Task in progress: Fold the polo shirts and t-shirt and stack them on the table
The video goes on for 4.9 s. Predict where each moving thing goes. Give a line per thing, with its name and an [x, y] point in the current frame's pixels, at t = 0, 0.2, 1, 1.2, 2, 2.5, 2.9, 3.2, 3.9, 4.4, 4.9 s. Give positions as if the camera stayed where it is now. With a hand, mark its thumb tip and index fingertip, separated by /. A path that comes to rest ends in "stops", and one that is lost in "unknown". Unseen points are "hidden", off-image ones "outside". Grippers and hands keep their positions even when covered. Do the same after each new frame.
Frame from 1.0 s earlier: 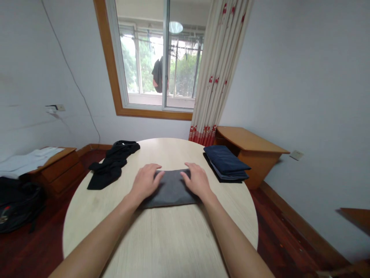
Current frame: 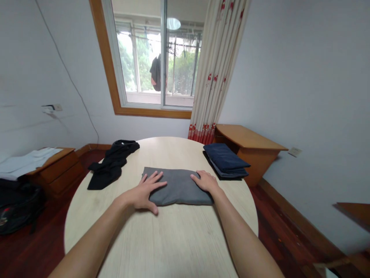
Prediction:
folded grey shirt: [178, 187] [177, 186] [159, 198] [158, 194] [212, 164] [232, 153] [223, 153] [227, 154] stops
black polo shirt: [113, 163] [113, 163] [113, 163] [113, 163] [113, 163] [113, 163] [113, 163] [113, 163] [113, 163] [115, 162] [172, 197]
left hand: [158, 207]/[164, 180] [148, 201]/[158, 180] [155, 167]/[154, 168] [158, 171]/[158, 165] [162, 175]/[163, 174] [162, 178]/[164, 177] [163, 181]/[165, 180] [160, 176]/[162, 175] [129, 161]/[125, 157] [123, 168]/[122, 167] [186, 192]/[178, 199]
right hand: [191, 175]/[195, 172] [192, 175]/[196, 175] [178, 180]/[178, 178] [177, 175]/[177, 166] unknown

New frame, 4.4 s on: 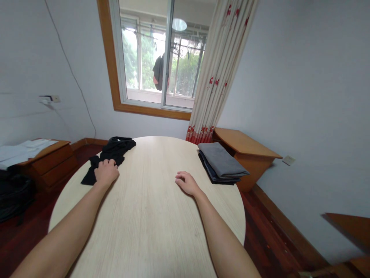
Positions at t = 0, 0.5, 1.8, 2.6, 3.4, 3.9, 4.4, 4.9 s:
black polo shirt: [109, 158] [163, 197] [162, 211] [162, 208] [153, 194] [150, 198] [148, 201] [147, 203]
left hand: [116, 165]/[115, 164] [177, 193]/[168, 200] [158, 174]/[163, 171] [158, 180]/[161, 173] [119, 152]/[116, 152] [134, 166]/[131, 166] [136, 168]/[133, 168] [144, 178]/[147, 174]
right hand: [176, 180]/[175, 179] [180, 172]/[181, 165] [162, 181]/[162, 170] [176, 177]/[177, 176] [193, 165]/[193, 164] [178, 170]/[175, 170] [174, 180]/[176, 174] [167, 195]/[162, 174]

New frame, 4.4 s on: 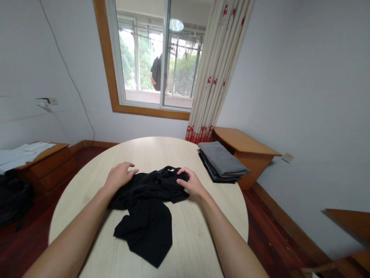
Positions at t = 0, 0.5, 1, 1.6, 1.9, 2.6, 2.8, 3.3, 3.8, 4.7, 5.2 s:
black polo shirt: [150, 202] [149, 204] [154, 195] [155, 193] [154, 186] [155, 175] [156, 176] [156, 175] [156, 168] [153, 167] [155, 169]
left hand: [137, 169]/[134, 169] [145, 179]/[148, 175] [128, 157]/[130, 158] [129, 157]/[127, 155] [119, 138]/[119, 134] [148, 183]/[148, 176] [148, 190]/[152, 183] [148, 181]/[147, 182] [134, 169]/[134, 171] [137, 190]/[143, 180] [135, 174]/[135, 175]
right hand: [176, 180]/[177, 174] [169, 196]/[164, 174] [198, 167]/[193, 162] [199, 161]/[197, 162] [203, 140]/[201, 136] [165, 184]/[158, 179] [164, 186]/[155, 179] [170, 176]/[167, 176] [188, 169]/[187, 171] [169, 185]/[168, 179] [186, 174]/[188, 170]

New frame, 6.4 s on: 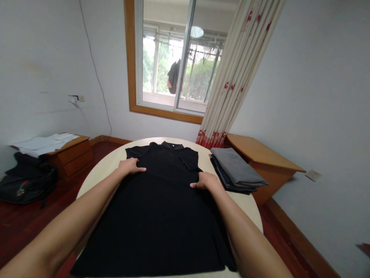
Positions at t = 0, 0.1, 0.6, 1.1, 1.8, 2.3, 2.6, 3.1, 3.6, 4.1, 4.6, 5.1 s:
left hand: [146, 169]/[139, 162] [146, 159]/[141, 158] [146, 160]/[139, 153] [157, 157]/[152, 154] [153, 154]/[148, 148] [165, 167]/[165, 162] [156, 190]/[157, 179] [144, 219]/[145, 200] [165, 191]/[163, 180] [136, 177]/[130, 168] [160, 174]/[157, 166] [168, 163]/[164, 158]
right hand: [191, 186]/[199, 178] [189, 172]/[193, 168] [188, 167]/[189, 164] [189, 164]/[192, 160] [190, 156]/[198, 155] [175, 166]/[177, 163] [190, 185]/[191, 179] [202, 201]/[204, 192] [166, 187]/[169, 178] [194, 184]/[200, 178] [171, 174]/[175, 167] [173, 163]/[177, 159]

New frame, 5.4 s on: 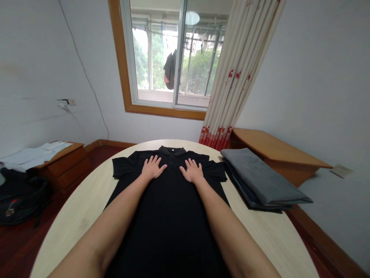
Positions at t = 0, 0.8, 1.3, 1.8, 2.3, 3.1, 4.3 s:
black polo shirt: [169, 205] [169, 205] [169, 205] [162, 211] [163, 209] [163, 208] [163, 205]
left hand: [167, 164]/[161, 157] [150, 155]/[144, 150] [116, 163]/[106, 166] [120, 158]/[118, 158] [142, 166]/[141, 162] [131, 176]/[140, 169] [149, 164]/[147, 162]
right hand: [180, 166]/[186, 160] [192, 161]/[200, 157] [191, 177]/[195, 171] unknown

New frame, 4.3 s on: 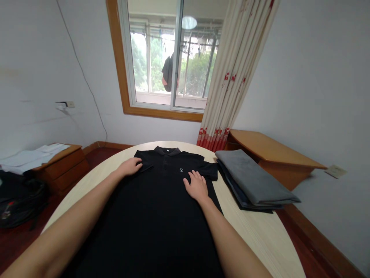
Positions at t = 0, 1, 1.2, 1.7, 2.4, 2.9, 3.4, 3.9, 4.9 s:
left hand: [144, 165]/[143, 163] [143, 165]/[144, 160] [143, 166]/[142, 159] [144, 168]/[138, 154] [152, 172]/[147, 163] [143, 173]/[137, 165] [148, 178]/[142, 168] [159, 178]/[158, 171] [151, 173]/[153, 180]

